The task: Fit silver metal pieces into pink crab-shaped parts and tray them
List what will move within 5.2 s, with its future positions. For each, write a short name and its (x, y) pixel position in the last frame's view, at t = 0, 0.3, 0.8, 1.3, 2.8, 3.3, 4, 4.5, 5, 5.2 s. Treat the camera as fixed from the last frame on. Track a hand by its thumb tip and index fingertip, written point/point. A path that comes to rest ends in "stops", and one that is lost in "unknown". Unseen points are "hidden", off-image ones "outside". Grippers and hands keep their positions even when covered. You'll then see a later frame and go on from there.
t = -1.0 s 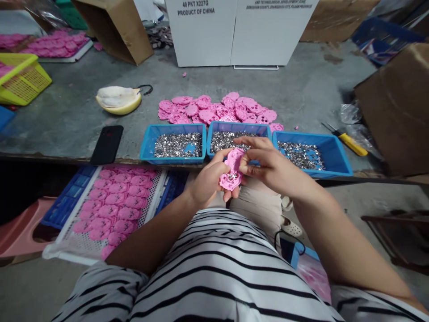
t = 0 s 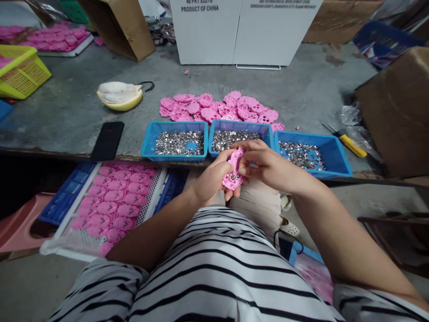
pink crab-shaped plastic part: (234, 170) (234, 168) (234, 164) (232, 162) (161, 143) (171, 136) (192, 138) (200, 141) (208, 144) (209, 149)
small silver metal piece: hidden hidden hidden hidden hidden hidden (209, 142) (214, 148) (224, 147) (220, 150)
left hand: (236, 168)/(244, 153) (237, 169)/(244, 151) (243, 169)/(240, 154) (242, 169)/(238, 153) (172, 141)/(162, 135) (189, 141)/(176, 134) (213, 145)/(194, 136) unknown
right hand: (237, 169)/(242, 177) (238, 167)/(244, 173) (237, 165)/(238, 171) (243, 158)/(239, 165) (191, 135)/(189, 136) (189, 128)/(195, 125) (207, 137)/(211, 132) (216, 145)/(221, 149) (223, 145)/(228, 152) (221, 149)/(226, 155)

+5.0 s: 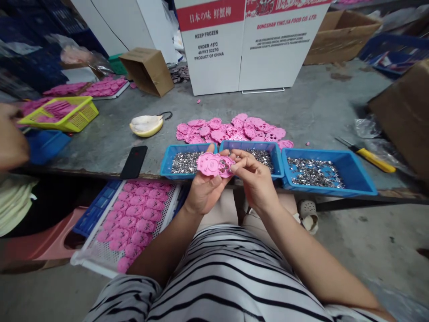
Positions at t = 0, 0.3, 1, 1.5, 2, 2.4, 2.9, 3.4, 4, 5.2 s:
pink crab-shaped plastic part: (216, 165) (216, 169) (215, 171) (215, 172) (214, 170) (209, 169) (162, 231) (124, 258) (132, 251) hidden
left hand: (225, 175)/(218, 151) (230, 182)/(214, 159) (230, 184)/(212, 164) (231, 185)/(214, 165) (230, 181)/(215, 161) (215, 178)/(210, 153) (163, 237)/(163, 217) (118, 252)/(122, 254) (128, 247)/(129, 251) unknown
right hand: (229, 166)/(234, 171) (227, 169)/(232, 174) (224, 168)/(230, 175) (224, 169)/(229, 174) (223, 169)/(230, 170) (230, 171)/(235, 170) (224, 220)/(226, 222) (228, 216)/(231, 216) (229, 215)/(232, 215) unknown

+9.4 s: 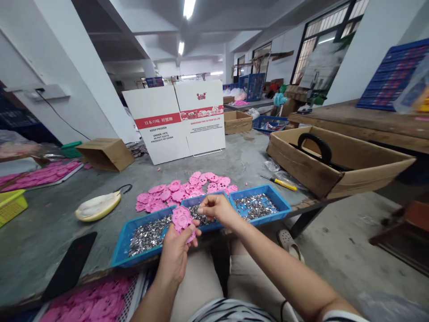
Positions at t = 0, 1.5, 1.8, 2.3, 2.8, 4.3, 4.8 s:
left hand: (198, 222)/(189, 220) (176, 214)/(196, 215) (176, 213)/(199, 212) (179, 216)/(194, 219) (197, 232)/(192, 220) (198, 221)/(184, 219) (169, 221)/(183, 206)
right hand: (194, 208)/(198, 212) (197, 226)/(200, 232) (197, 228)/(200, 232) (212, 210)/(209, 210) (213, 206)/(211, 206) (191, 228)/(201, 227) (193, 225)/(197, 230)

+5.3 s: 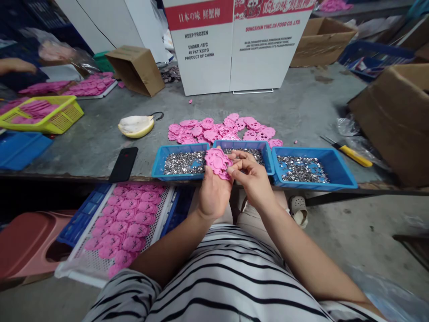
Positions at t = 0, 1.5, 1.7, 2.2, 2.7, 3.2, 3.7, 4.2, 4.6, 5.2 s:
pink crab-shaped plastic part: (219, 164) (159, 159) (162, 162) (191, 160) (195, 160) (208, 160) (214, 165) (213, 167) (211, 165) (215, 166)
small silver metal piece: hidden hidden hidden (208, 163) (212, 167) (225, 163) hidden hidden hidden hidden
left hand: (205, 161)/(219, 142) (140, 154)/(159, 151) (147, 154)/(162, 153) (208, 162)/(196, 158) (212, 164)/(201, 161) (212, 162)/(211, 150) (223, 175)/(213, 154) (224, 177)/(212, 154) (219, 172)/(210, 150) (222, 172)/(215, 148)
right hand: (228, 168)/(231, 174) (195, 156)/(193, 158) (195, 153)/(193, 156) (205, 159)/(211, 162) (209, 166)/(217, 168) (226, 164)/(230, 167) (222, 167)/(226, 171) (221, 168)/(226, 173) (220, 166)/(226, 164) (284, 164)/(280, 165)

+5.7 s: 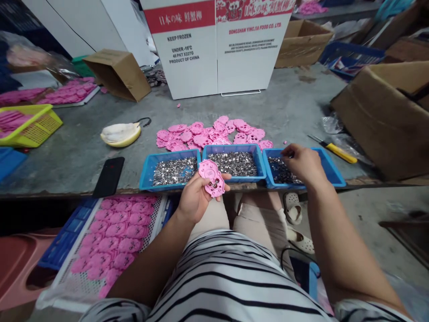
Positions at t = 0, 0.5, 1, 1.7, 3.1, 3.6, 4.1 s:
small silver metal piece: hidden (242, 175) (226, 185) (231, 182) (225, 185) hidden hidden
left hand: (214, 179)/(216, 166) (230, 182)/(223, 176) (229, 186)/(221, 181) (227, 185)/(221, 181) (226, 187)/(217, 179) (225, 179)/(219, 175) (230, 180)/(222, 176)
right hand: (284, 158)/(278, 156) (244, 172)/(248, 175) (229, 186)/(226, 186) (231, 184)/(233, 182) (230, 185)/(224, 184) unknown

